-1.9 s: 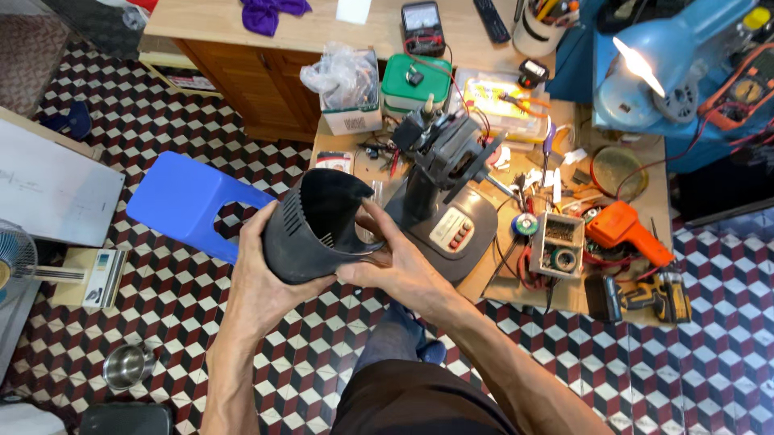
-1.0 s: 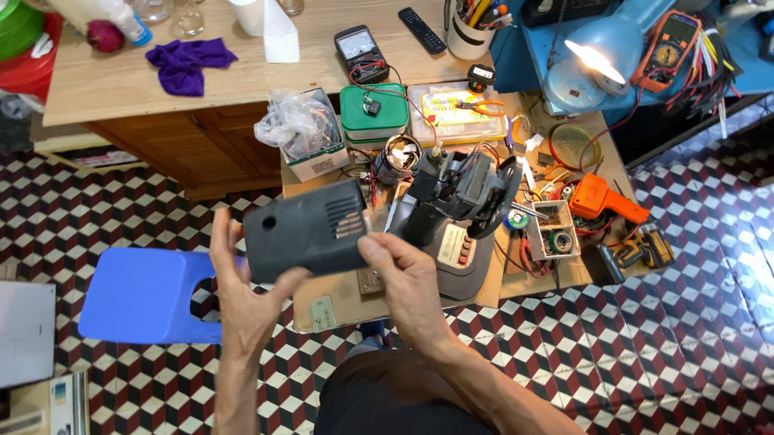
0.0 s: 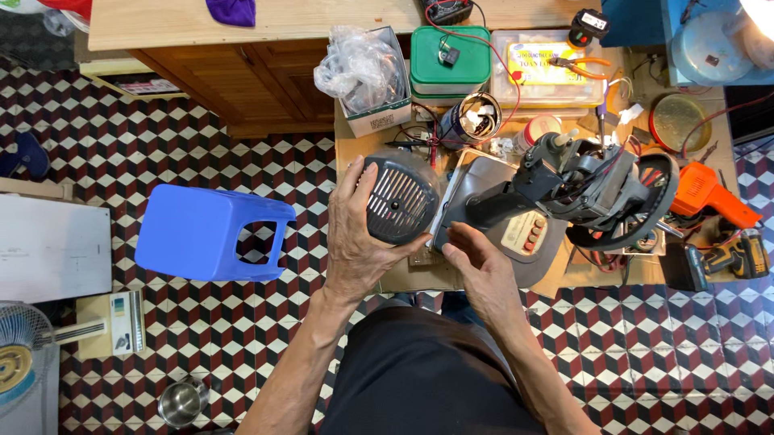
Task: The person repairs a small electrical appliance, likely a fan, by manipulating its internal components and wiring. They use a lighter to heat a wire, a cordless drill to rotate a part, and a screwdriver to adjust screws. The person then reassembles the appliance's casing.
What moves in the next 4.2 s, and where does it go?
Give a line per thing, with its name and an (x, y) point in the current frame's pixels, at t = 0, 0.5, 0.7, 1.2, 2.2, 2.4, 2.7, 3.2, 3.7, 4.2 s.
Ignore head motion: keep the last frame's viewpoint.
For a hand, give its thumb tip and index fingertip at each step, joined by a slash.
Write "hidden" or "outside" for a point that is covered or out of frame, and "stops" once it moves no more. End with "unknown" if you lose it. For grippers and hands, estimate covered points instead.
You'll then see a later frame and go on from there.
dark grey vented motor cover: (397, 199) (406, 188) (423, 186) (460, 162) (539, 157) (538, 160) (536, 161) (497, 141) (532, 160) (562, 182)
grey table fan body with base and motor: (508, 208) (514, 213) (514, 213) (516, 227) (527, 236) (523, 240) stops
left hand: (429, 240)/(369, 171) (434, 226)/(369, 151) (408, 192)/(366, 151) (417, 161)/(417, 127) (510, 146)/(476, 104) (512, 149)/(476, 106) (517, 146)/(472, 105) (473, 120)/(465, 106) (506, 144)/(485, 115) (543, 167)/(504, 126)
right hand: (449, 247)/(453, 226) (463, 259)/(477, 230) (524, 246)/(550, 222) (555, 206)/(575, 178) (624, 250)/(712, 187) (588, 266)/(684, 179) (576, 279)/(676, 176) (569, 276)/(670, 176) (571, 267)/(670, 171) (576, 274)/(677, 172)

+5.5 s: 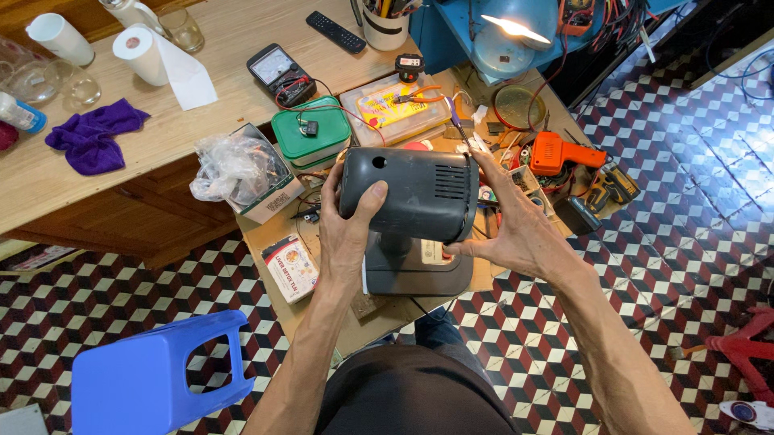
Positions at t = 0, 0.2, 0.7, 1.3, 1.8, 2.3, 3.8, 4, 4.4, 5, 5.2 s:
left hand: (380, 191)/(345, 165) (384, 191)/(345, 163) (381, 195)/(342, 162) (376, 197)/(341, 164) (383, 193)/(344, 159) (396, 205)/(346, 164) (375, 184)/(349, 159) (377, 183)/(348, 161) (381, 185)/(351, 163) (367, 188)/(351, 169) (343, 188)/(354, 173)
right hand: (448, 260)/(481, 149) (449, 259)/(482, 148) (449, 259)/(483, 149) (451, 260)/(484, 154) (453, 261)/(485, 151) (453, 256)/(483, 150) (456, 239)/(470, 134) (456, 236)/(471, 133) (454, 238)/(471, 136) (476, 224)/(508, 129) (544, 214)/(530, 192)

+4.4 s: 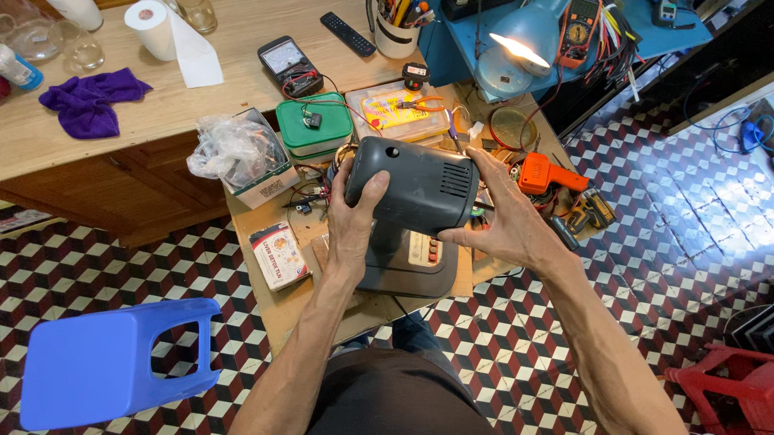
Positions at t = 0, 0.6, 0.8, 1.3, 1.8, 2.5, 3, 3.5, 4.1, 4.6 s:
dark grey vented motor cover: (411, 187) (413, 189) (405, 200) (393, 205) (383, 209) (413, 198) (473, 158) (291, 206) (260, 293) (294, 252)
grey table fan body with base and motor: (389, 244) (389, 246) (391, 253) (391, 254) (387, 261) (389, 257) (374, 243) (285, 298) (285, 362) (292, 335)
dark blue tin can of scraps: (342, 158) (342, 158) (342, 158) (342, 158) (342, 158) (342, 158) (342, 158) (342, 158) (335, 173) (392, 198)
left hand: (381, 184)/(352, 162) (368, 185)/(352, 168) (345, 182)/(354, 173) (354, 169)/(350, 149) (322, 169)/(340, 164) (418, 246)/(414, 217) (415, 242)/(409, 210) (311, 271)/(289, 270) (304, 330)/(278, 341) (314, 305)/(294, 310)
right hand: (444, 243)/(469, 150) (467, 231)/(503, 148) (529, 230)/(517, 210) (453, 217)/(434, 210) (454, 216)/(429, 210) (454, 193)/(479, 161) (539, 119)/(505, 118) (364, 135)/(358, 149) (343, 169)/(349, 182) (417, 203)/(412, 213)

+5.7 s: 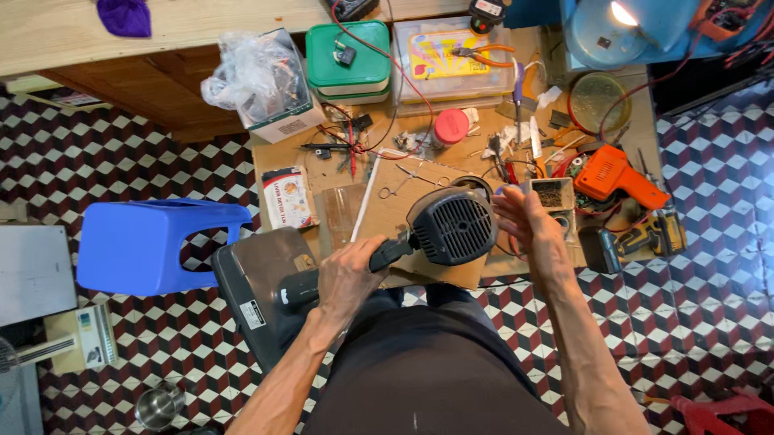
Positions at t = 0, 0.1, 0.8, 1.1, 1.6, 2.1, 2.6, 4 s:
dark grey vented motor cover: (452, 225) (461, 225) (469, 209) (463, 208) (468, 210) (452, 211) (437, 192) (428, 195)
grey table fan body with base and motor: (345, 268) (353, 266) (367, 254) (363, 252) (363, 259) (366, 261) (343, 254) (327, 237)
black and yellow headlamp: (486, 13) (486, 13) (486, 13) (486, 13) (486, 13) (486, 13) (486, 13) (466, 56)
left hand: (383, 265)/(382, 238) (390, 261)/(391, 237) (406, 250)/(407, 223) (401, 246)/(400, 224) (478, 261)/(444, 181) (466, 248)/(416, 186) (401, 242)/(385, 209) (460, 235)/(393, 177)
right hand: (532, 195)/(505, 191) (517, 201)/(495, 191) (504, 189)/(497, 175) (488, 192)/(488, 179) (505, 193)/(496, 175) (481, 219)/(476, 180) (407, 227)/(397, 176) (471, 46)/(473, 47)

